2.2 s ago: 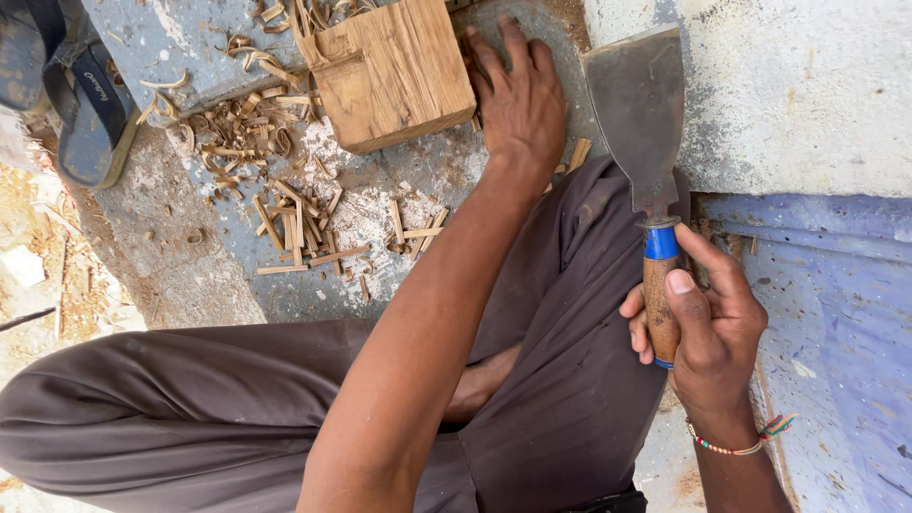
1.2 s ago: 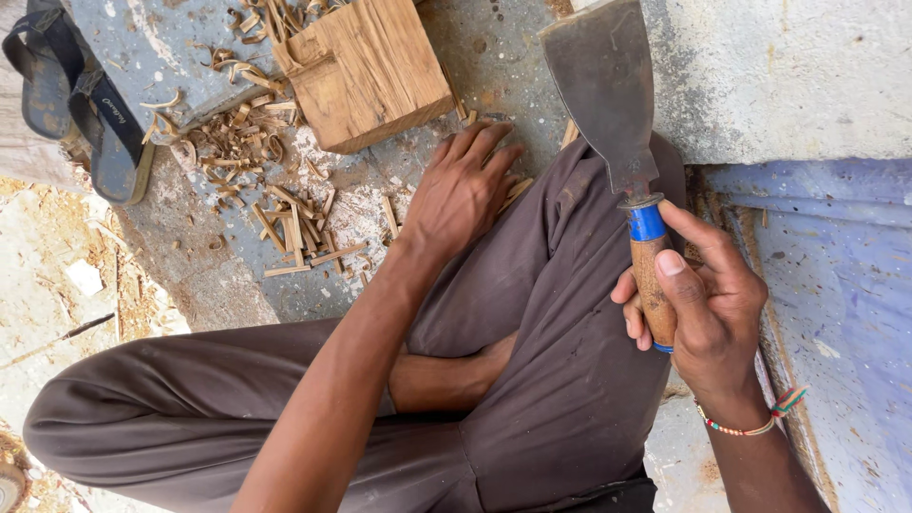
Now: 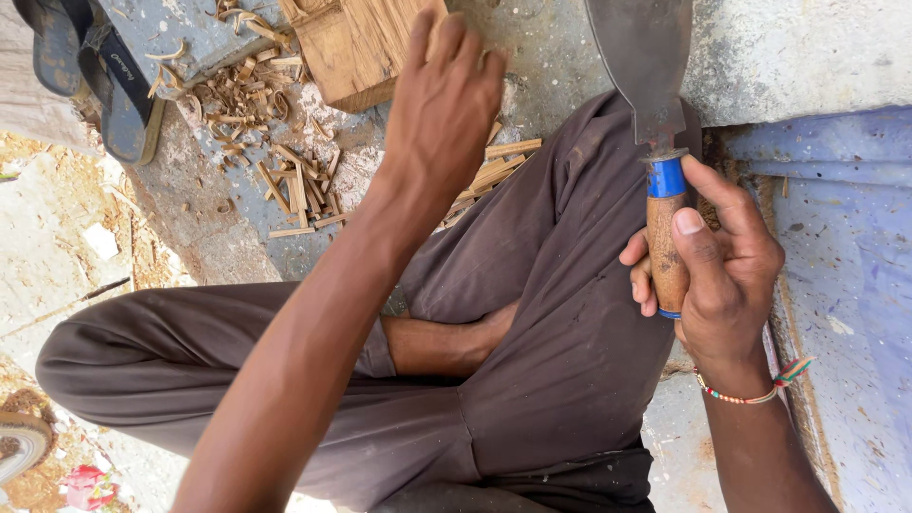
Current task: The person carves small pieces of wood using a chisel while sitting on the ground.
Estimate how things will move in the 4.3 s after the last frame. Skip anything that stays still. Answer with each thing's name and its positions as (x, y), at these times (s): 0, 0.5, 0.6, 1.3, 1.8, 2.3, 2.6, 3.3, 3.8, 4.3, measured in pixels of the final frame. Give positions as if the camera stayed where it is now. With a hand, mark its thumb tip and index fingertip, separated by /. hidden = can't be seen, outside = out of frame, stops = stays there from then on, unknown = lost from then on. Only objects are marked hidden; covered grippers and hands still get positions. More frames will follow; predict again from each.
wide-blade chisel with wooden handle and blue collar: (660, 140) (662, 136) (666, 139) (665, 135) (667, 127) (681, 121) stops
small thin wooden strip: hidden (475, 90) (475, 90) (486, 78) (442, 99) (387, 149) (371, 143) (461, 139) hidden hidden
left hand: (455, 98)/(478, 59) (363, 198)/(336, 146) (411, 170)/(394, 135) (465, 100)/(468, 91) (442, 145)/(445, 81) (379, 176)/(388, 147) (356, 155)/(363, 92) (451, 171)/(439, 138) (470, 146)/(474, 127) (461, 143)/(477, 138)
right hand: (684, 213)/(681, 159) (687, 207)/(682, 153) (688, 207)/(688, 152) (690, 206)/(684, 153) (691, 200)/(688, 148) (697, 190)/(702, 138) (706, 181)/(710, 129) (705, 190)/(708, 137) (696, 194)/(697, 142) (699, 188)/(703, 138)

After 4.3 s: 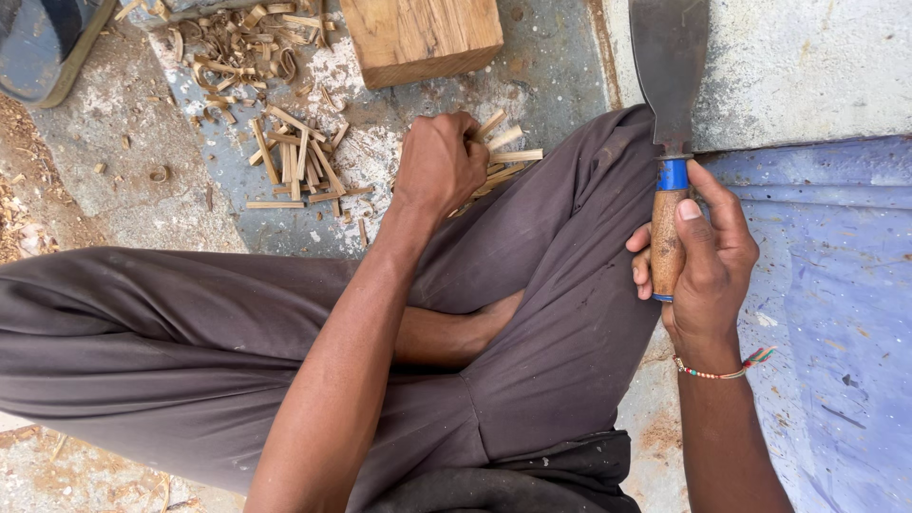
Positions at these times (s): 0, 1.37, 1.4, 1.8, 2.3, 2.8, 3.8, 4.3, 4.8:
small thin wooden strip: (486, 128) (448, 116) (447, 118) (447, 156) hidden hidden hidden hidden hidden
left hand: (459, 144)/(471, 142) (432, 113)/(440, 91) (431, 116)/(439, 93) (442, 164)/(432, 142) (470, 171)/(482, 159) (460, 169)/(465, 151) (436, 169)/(456, 151) (498, 191)/(505, 177) (501, 170)/(487, 138)

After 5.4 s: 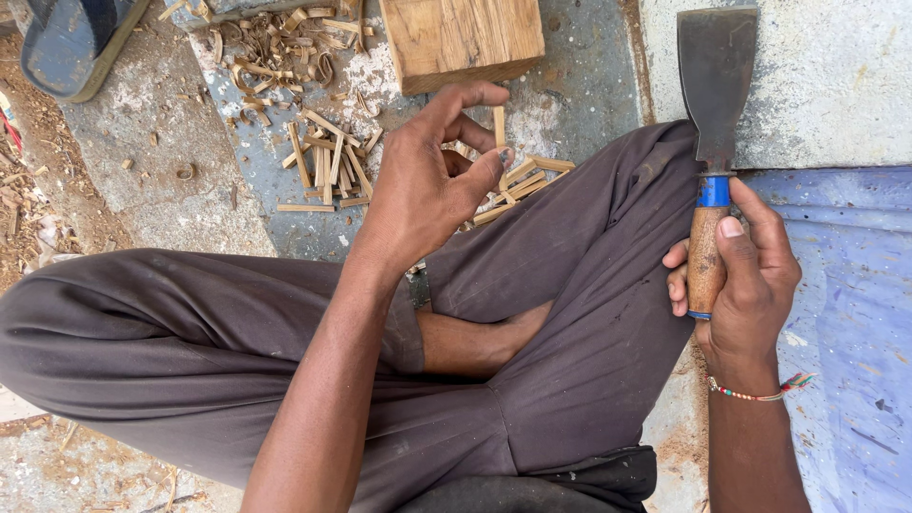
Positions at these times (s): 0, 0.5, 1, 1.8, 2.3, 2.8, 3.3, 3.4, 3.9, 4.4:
wide-blade chisel with wooden handle and blue collar: (715, 165) (707, 166) (705, 166) (700, 172) (467, 187) (459, 194) (458, 190) (457, 190) (458, 194) (460, 207)
small pale wooden strip: (500, 137) (412, 34) (298, 7) (399, 17) (403, 20) (409, 33) (410, 31) (410, 28) (409, 9) (409, 9)
left hand: (494, 162)/(494, 102) (403, 54)/(390, 62) (305, 26)/(299, 39) (393, 18)/(383, 31) (404, 20)/(379, 40) (398, 9)/(386, 38) (402, 2)/(389, 34) (403, 4)/(390, 35) (446, 173)/(444, 140) (466, 250)/(454, 178)
right hand: (729, 221)/(727, 183) (717, 222)/(717, 181) (718, 224)/(714, 183) (692, 235)/(706, 190) (493, 246)/(484, 202) (483, 249)/(473, 208) (482, 244)/(472, 205) (481, 243)/(471, 204) (479, 242)/(471, 205) (483, 265)/(476, 229)

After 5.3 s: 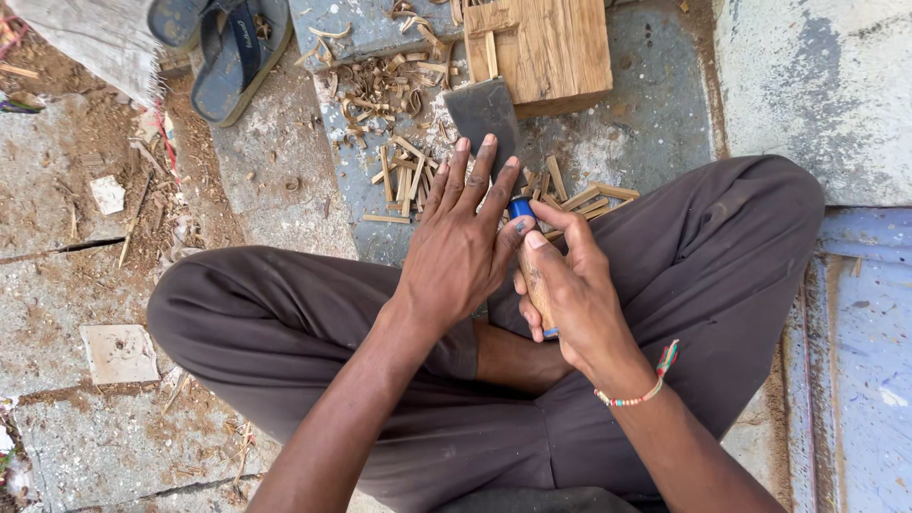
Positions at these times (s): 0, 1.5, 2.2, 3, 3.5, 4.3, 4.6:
wide-blade chisel with wooden handle and blue collar: (516, 200) (715, 205) (631, 212) (526, 208) (528, 219) (551, 195) (547, 207)
left hand: (522, 221)/(507, 160) (480, 75)/(470, 67) (484, 70)/(465, 81) (481, 72)/(470, 60) (496, 218)/(518, 167) (522, 192)/(533, 144) (520, 207)/(533, 156)
right hand: (531, 237)/(527, 209) (726, 259)/(726, 223) (651, 270)/(643, 229) (545, 250)/(535, 223) (551, 261)/(541, 235) (573, 240)/(562, 208) (569, 253)/(558, 219)

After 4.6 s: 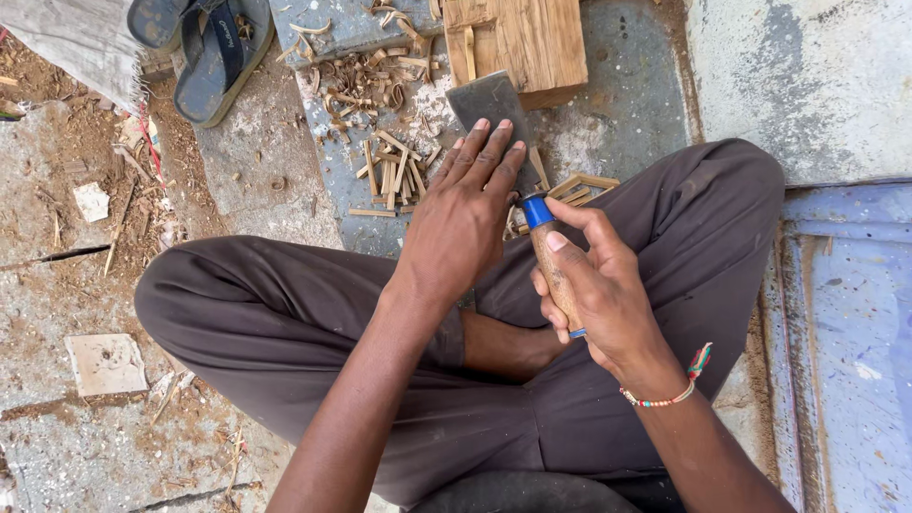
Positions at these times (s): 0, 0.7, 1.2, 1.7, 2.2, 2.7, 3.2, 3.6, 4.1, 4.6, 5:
wide-blade chisel with wooden handle and blue collar: (529, 194) (497, 138) (728, 200) (731, 216) (737, 217) (736, 217) (727, 213) (592, 224) (505, 184) (505, 128) (708, 182)
left hand: (503, 195)/(514, 144) (477, 143)/(486, 94) (472, 75)/(452, 58) (451, 79)/(454, 70) (462, 60)/(479, 48) (458, 78)/(468, 59) (454, 51)/(456, 55) (437, 65)/(436, 72) (487, 197)/(503, 156) (487, 138)/(505, 94) (474, 89)/(461, 73)
right hand: (550, 237)/(540, 206) (513, 163)/(506, 150) (741, 259)/(745, 218) (753, 266)/(743, 227) (756, 263)/(751, 226) (755, 262)/(748, 227) (740, 264)/(741, 228) (607, 286)/(607, 236) (519, 223)/(518, 193) (517, 160)/(515, 138) (718, 243)/(723, 200)

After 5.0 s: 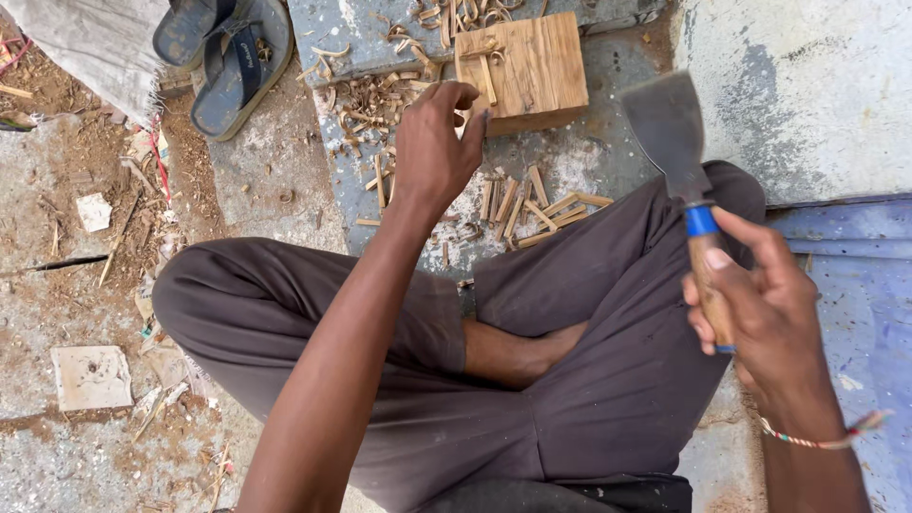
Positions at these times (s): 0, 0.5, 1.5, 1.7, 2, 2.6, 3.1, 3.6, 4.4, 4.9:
wide-blade chisel with wooden handle and blue collar: (695, 202) (718, 224) (754, 226) (742, 230) (730, 236) (715, 231) (715, 225) (753, 239) (725, 236) (712, 232)
small pale wooden strip: (487, 80) (467, 98) hidden hidden hidden hidden hidden hidden hidden hidden
left hand: (481, 113)/(469, 98) (459, 111)/(461, 110) (395, 185)/(396, 174) (393, 185)/(394, 174) (397, 181)/(391, 172) (530, 226)/(542, 214) (517, 195)/(513, 176) (602, 319)/(569, 235) (586, 238)/(624, 221) (539, 204)/(546, 181)
right hand: (706, 258)/(709, 219) (738, 269)/(726, 232) (770, 282)/(776, 232) (758, 283)/(758, 236) (744, 283)/(744, 244) (730, 280)/(731, 244) (729, 271)/(730, 236) (757, 300)/(767, 255) (743, 292)/(741, 251) (732, 281)/(724, 245)

